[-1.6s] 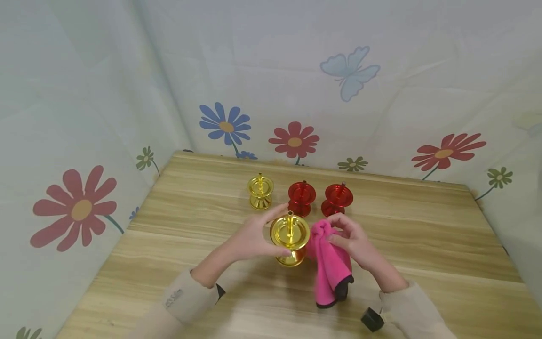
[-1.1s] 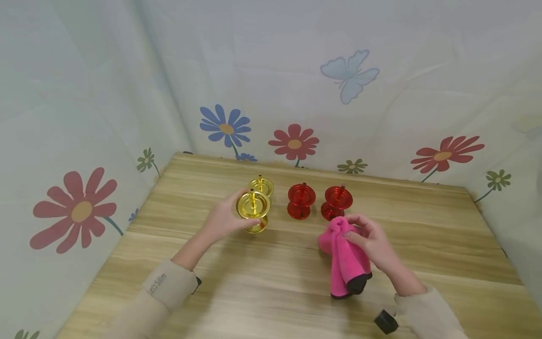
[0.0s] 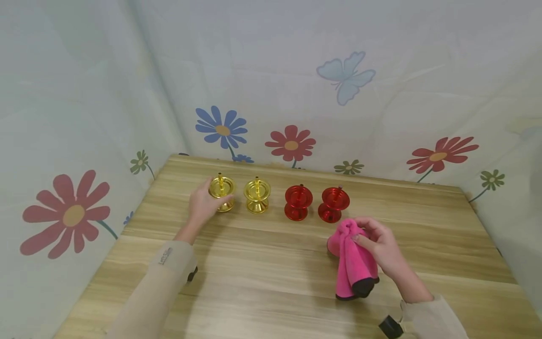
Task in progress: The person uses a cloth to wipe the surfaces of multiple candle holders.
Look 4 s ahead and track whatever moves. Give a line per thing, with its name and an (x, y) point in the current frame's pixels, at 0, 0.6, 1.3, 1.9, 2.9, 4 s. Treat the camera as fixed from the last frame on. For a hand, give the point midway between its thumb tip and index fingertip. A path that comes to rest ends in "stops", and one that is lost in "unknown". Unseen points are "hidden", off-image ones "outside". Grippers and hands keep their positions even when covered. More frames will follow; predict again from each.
gold candle holder: (257, 194) (257, 194) (257, 194) (257, 194) (258, 193) (277, 210)
left hand: (219, 186) (215, 187) (218, 179) (253, 187) (253, 189) (274, 207)

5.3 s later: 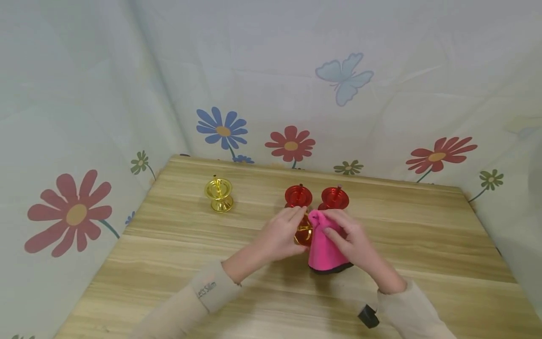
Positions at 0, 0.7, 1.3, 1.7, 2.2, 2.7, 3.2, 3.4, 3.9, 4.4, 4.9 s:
gold candle holder: (302, 231) (303, 233) (301, 235) (300, 237) (295, 236) (296, 238) (297, 242) (298, 241) (299, 240) (298, 242) (301, 237)
pink cloth with black edge: (325, 246) (334, 256) (335, 249) (323, 249) (327, 251) (333, 257) (331, 264) (329, 263) (333, 265) (335, 266) (331, 261)
left hand: (302, 225) (305, 229) (303, 233) (304, 233) (300, 233) (301, 236) (301, 240) (300, 237) stops
right hand: (314, 221) (321, 222) (321, 218) (306, 225) (303, 239) (302, 238) (302, 236) (302, 232) (305, 233) (305, 240) (307, 231)

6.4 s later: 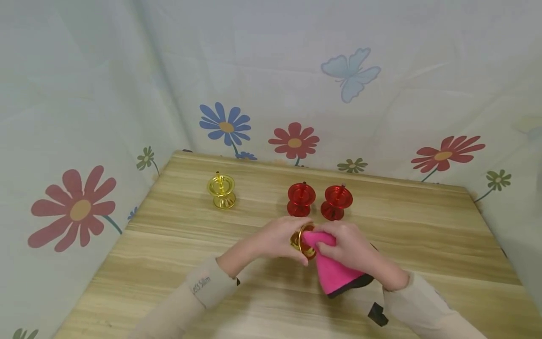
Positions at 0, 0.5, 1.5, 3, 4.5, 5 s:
gold candle holder: (302, 241) (306, 233) (302, 238) (298, 228) (299, 237) (298, 243)
pink cloth with black edge: (337, 266) (340, 259) (338, 261) (335, 251) (333, 258) (333, 260)
left hand: (306, 239) (305, 230) (305, 231) (297, 224) (302, 234) (304, 231)
right hand: (308, 236) (311, 227) (310, 232) (321, 223) (310, 231) (311, 232)

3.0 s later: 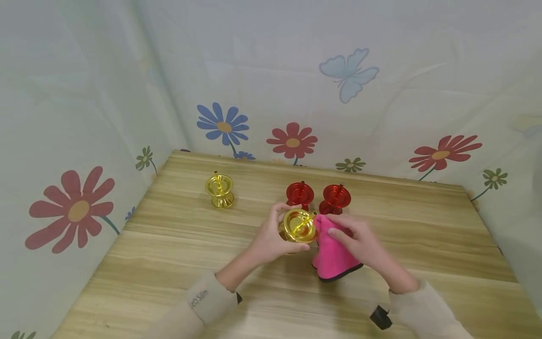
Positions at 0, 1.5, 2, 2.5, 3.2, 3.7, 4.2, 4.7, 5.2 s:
gold candle holder: (296, 228) (298, 237) (296, 243) (297, 245) (298, 248) (295, 240) (296, 238) (299, 233) (299, 234)
pink cloth with black edge: (333, 250) (331, 258) (332, 260) stops
right hand: (319, 223) (308, 231) (309, 232) (310, 233) (308, 232) (311, 231) (312, 231) (312, 227) (311, 232)

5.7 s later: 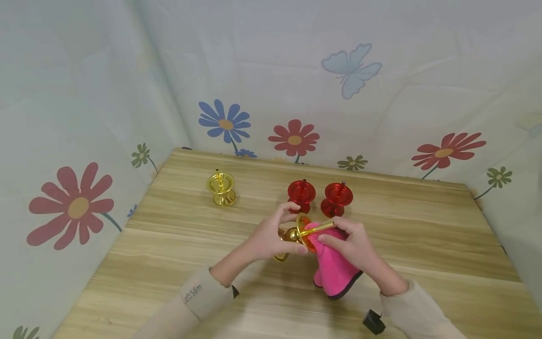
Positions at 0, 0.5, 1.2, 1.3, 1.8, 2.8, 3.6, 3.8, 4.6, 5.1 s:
gold candle holder: (298, 235) (297, 242) (300, 239) (299, 241) (296, 243) (299, 241) (296, 239) (295, 229) (298, 215) (298, 213)
pink cloth with black edge: (335, 263) (335, 266) (334, 266) (334, 267) (334, 267) (333, 266) (339, 276) (336, 273) (311, 250) (305, 254)
left hand: (300, 226) (303, 227) (307, 234) (306, 235) (302, 232) (306, 239) (301, 234) (297, 224) (293, 207) (292, 206)
right hand: (312, 233) (310, 234) (310, 234) (310, 235) (308, 236) (308, 236) (310, 241) (314, 239) (320, 218) (306, 222)

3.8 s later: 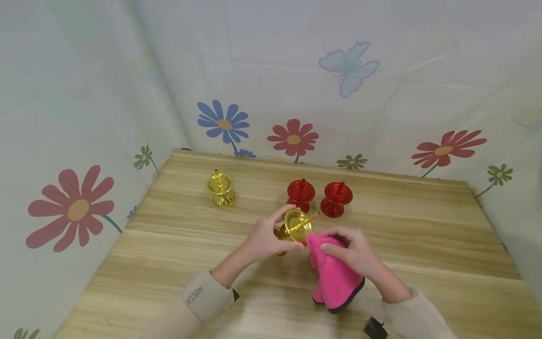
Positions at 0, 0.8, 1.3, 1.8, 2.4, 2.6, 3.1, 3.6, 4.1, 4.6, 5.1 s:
gold candle holder: (294, 229) (297, 215) (296, 213) (299, 224) (302, 227) (304, 230) (310, 231) (312, 222) (311, 221) (316, 226) (316, 219)
pink cloth with black edge: (335, 273) (311, 250) (304, 254) (312, 260) (315, 264) (315, 266) (326, 264) (329, 251) (326, 252) (333, 254) (330, 246)
left hand: (296, 224) (292, 206) (291, 206) (292, 208) (294, 213) (296, 215) (302, 215) (299, 208) (305, 208) stops
right hand: (313, 238) (319, 217) (305, 221) (309, 219) (313, 221) (314, 224) (321, 222) (323, 217) (321, 217) (327, 217) (327, 217)

